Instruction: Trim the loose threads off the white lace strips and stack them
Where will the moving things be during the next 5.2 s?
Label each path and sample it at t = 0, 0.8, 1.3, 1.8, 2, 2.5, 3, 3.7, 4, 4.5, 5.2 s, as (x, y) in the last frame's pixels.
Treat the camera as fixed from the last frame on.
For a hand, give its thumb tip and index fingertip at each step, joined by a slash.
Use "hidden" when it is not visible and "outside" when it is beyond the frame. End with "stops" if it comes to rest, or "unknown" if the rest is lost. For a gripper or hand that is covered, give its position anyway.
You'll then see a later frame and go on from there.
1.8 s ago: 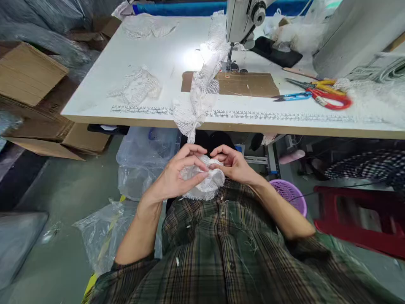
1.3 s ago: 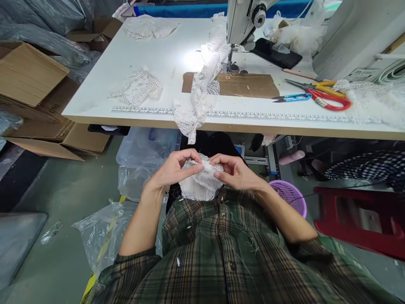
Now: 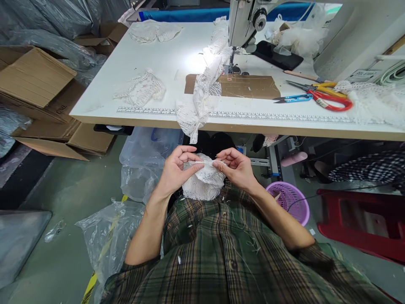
blue thread snips: (295, 99) (295, 99) (295, 99) (295, 99) (295, 99) (295, 99) (286, 92) (209, 158) (208, 159) (220, 152) (204, 157)
long white lace strip: (206, 89) (206, 89) (198, 96) (204, 99) (207, 97) (211, 89) stops
white lace piece: (204, 173) (199, 179) (199, 179) (190, 181) (196, 181) (204, 176) (202, 175) (202, 175) (201, 176) (201, 174) (198, 180)
left hand: (207, 166)/(196, 152) (196, 148)/(192, 146) (196, 153)/(188, 169) (185, 162)/(194, 161) (203, 161)/(215, 159) (208, 163)/(204, 165) (206, 163)/(200, 162) (204, 163)/(204, 162) (203, 163)/(204, 164) (204, 162)/(204, 163) (202, 162)/(201, 164)
right hand: (213, 166)/(217, 160) (221, 160)/(219, 160) (189, 145)/(198, 152) (195, 194)/(209, 187) (202, 187)/(210, 182) (236, 148)/(233, 139) (280, 101)/(281, 99) (206, 157)/(205, 167) (206, 158)/(206, 168) (212, 153)/(213, 157) (206, 158)/(206, 169)

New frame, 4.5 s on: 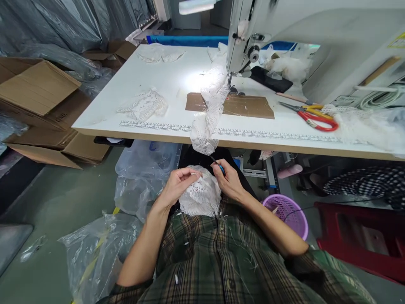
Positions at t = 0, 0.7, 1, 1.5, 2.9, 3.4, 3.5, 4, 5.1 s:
blue thread snips: (219, 166) (203, 172) (211, 170) (217, 164) (225, 154) (221, 176) (216, 204) (225, 194) (219, 176)
long white lace strip: (213, 106) (213, 106) (213, 106) (213, 106) (212, 109) (211, 114) (216, 115) (216, 110) (216, 110)
white lace piece: (201, 189) (197, 196) (198, 196) (198, 195) (200, 194) (192, 194) (185, 191) (200, 198) (200, 192)
left hand: (203, 176)/(203, 177) (201, 176)/(200, 178) (202, 176)/(200, 178) (202, 176)/(201, 179) (203, 179)/(200, 180) (190, 173)/(188, 172) (178, 166)/(179, 165) (209, 183)/(207, 183) (204, 178)/(205, 182)
right hand: (211, 167)/(211, 171) (205, 173)/(205, 182) (201, 174)/(202, 177) (217, 162)/(212, 171) (212, 154)/(215, 152) (208, 174)/(210, 179) (205, 205)/(204, 207) (213, 195)/(218, 202) (211, 171)/(212, 178)

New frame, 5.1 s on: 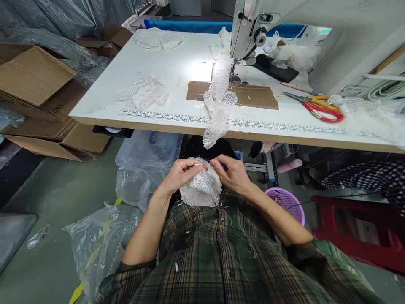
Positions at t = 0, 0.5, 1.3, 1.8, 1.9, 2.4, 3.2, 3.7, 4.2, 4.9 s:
blue thread snips: (220, 166) (291, 107) (291, 107) (291, 107) (291, 107) (291, 107) (291, 107) (291, 107) (291, 107) (289, 97)
left hand: (206, 169)/(206, 173) (207, 167)/(208, 171) (194, 175)/(195, 170) (206, 164)/(204, 150) (201, 160)/(206, 152) (182, 158)/(198, 164) (196, 172)/(196, 168) (211, 177)/(209, 154) (200, 155)/(202, 150) (212, 159)/(204, 164)
right hand: (212, 161)/(213, 169) (248, 141)/(244, 133) (232, 149)/(232, 153) (211, 162)/(206, 175) (210, 168)/(207, 175) (218, 166)/(215, 165) (220, 160)/(221, 162) (216, 167)/(210, 167) (229, 161)/(225, 157) (283, 105)/(278, 102)

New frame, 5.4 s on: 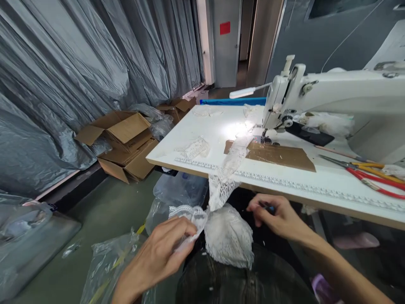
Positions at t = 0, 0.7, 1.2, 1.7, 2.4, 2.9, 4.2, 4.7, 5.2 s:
blue thread snips: (267, 207) (247, 226) (251, 228) (243, 232) (241, 223) (236, 217) (245, 277) (244, 230) (238, 226)
long white lace strip: (230, 167) (230, 167) (230, 167) (230, 167) (230, 167) (230, 167) (250, 179) (251, 160) (251, 160)
left hand: (191, 240)/(196, 243) (228, 214)/(237, 221) (226, 235)/(232, 223) (234, 220)/(233, 225) (231, 229)/(229, 224) (227, 225)/(227, 224) (232, 235)/(237, 232) (235, 234)/(233, 231) (235, 231)/(232, 232)
right hand: (248, 204)/(252, 218) (236, 231)/(233, 237) (238, 229)/(238, 238) (223, 242)/(230, 228) (241, 220)/(240, 239) (230, 214)/(230, 226) (233, 280)/(241, 286) (248, 227)/(242, 244) (237, 225)/(240, 239)

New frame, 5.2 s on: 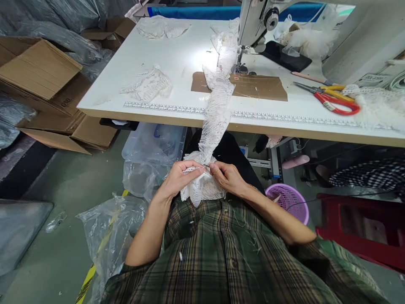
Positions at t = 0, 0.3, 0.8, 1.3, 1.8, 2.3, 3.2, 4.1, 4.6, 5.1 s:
blue thread snips: (209, 166) (210, 168) (209, 168) (231, 159) (221, 159) (219, 166) (224, 167) (225, 165) (279, 103) (289, 78)
white lace piece: (201, 184) (201, 185) (200, 185) (206, 177) (206, 178) (205, 183) (206, 177) (205, 178) (192, 167) (180, 137)
left hand: (206, 171)/(204, 173) (206, 171)/(203, 175) (207, 173)/(203, 176) (198, 174)/(196, 162) (208, 178)/(204, 178) (212, 178)/(208, 175) (205, 170)/(198, 168) (206, 167)/(197, 153) (188, 147)/(185, 146) (165, 96)/(168, 91)
right hand: (209, 166)/(212, 177) (207, 167)/(208, 176) (208, 167)/(211, 177) (220, 166)/(222, 170) (206, 166)/(209, 165) (207, 176)/(204, 171) (209, 169)/(213, 172) (209, 168)/(212, 163) (269, 111)/(273, 100) (181, 134)/(179, 140)

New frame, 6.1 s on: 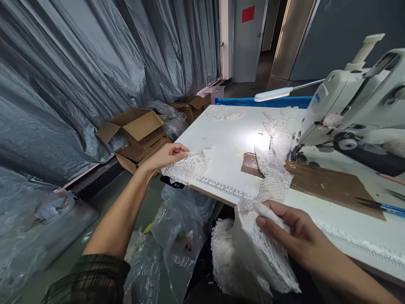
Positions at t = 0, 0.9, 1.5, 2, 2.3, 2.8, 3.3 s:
white lace piece: (263, 243) (236, 171) (240, 172) (240, 172) (242, 172) (242, 131) (242, 182)
white lace piece: (189, 167) (187, 166) (191, 164) (193, 164) (193, 165) (215, 188) (227, 256)
left hand: (191, 157)/(190, 156) (193, 155)/(190, 155) (192, 154)/(192, 145) (198, 157)/(198, 151) (197, 152)/(194, 153) (218, 176)/(215, 174) (229, 240)/(225, 237)
right hand: (254, 227)/(243, 216) (232, 157)/(226, 160) (235, 163)/(231, 159) (235, 166)/(231, 159) (240, 155)/(240, 163) (239, 117)/(235, 118) (230, 236)/(238, 234)

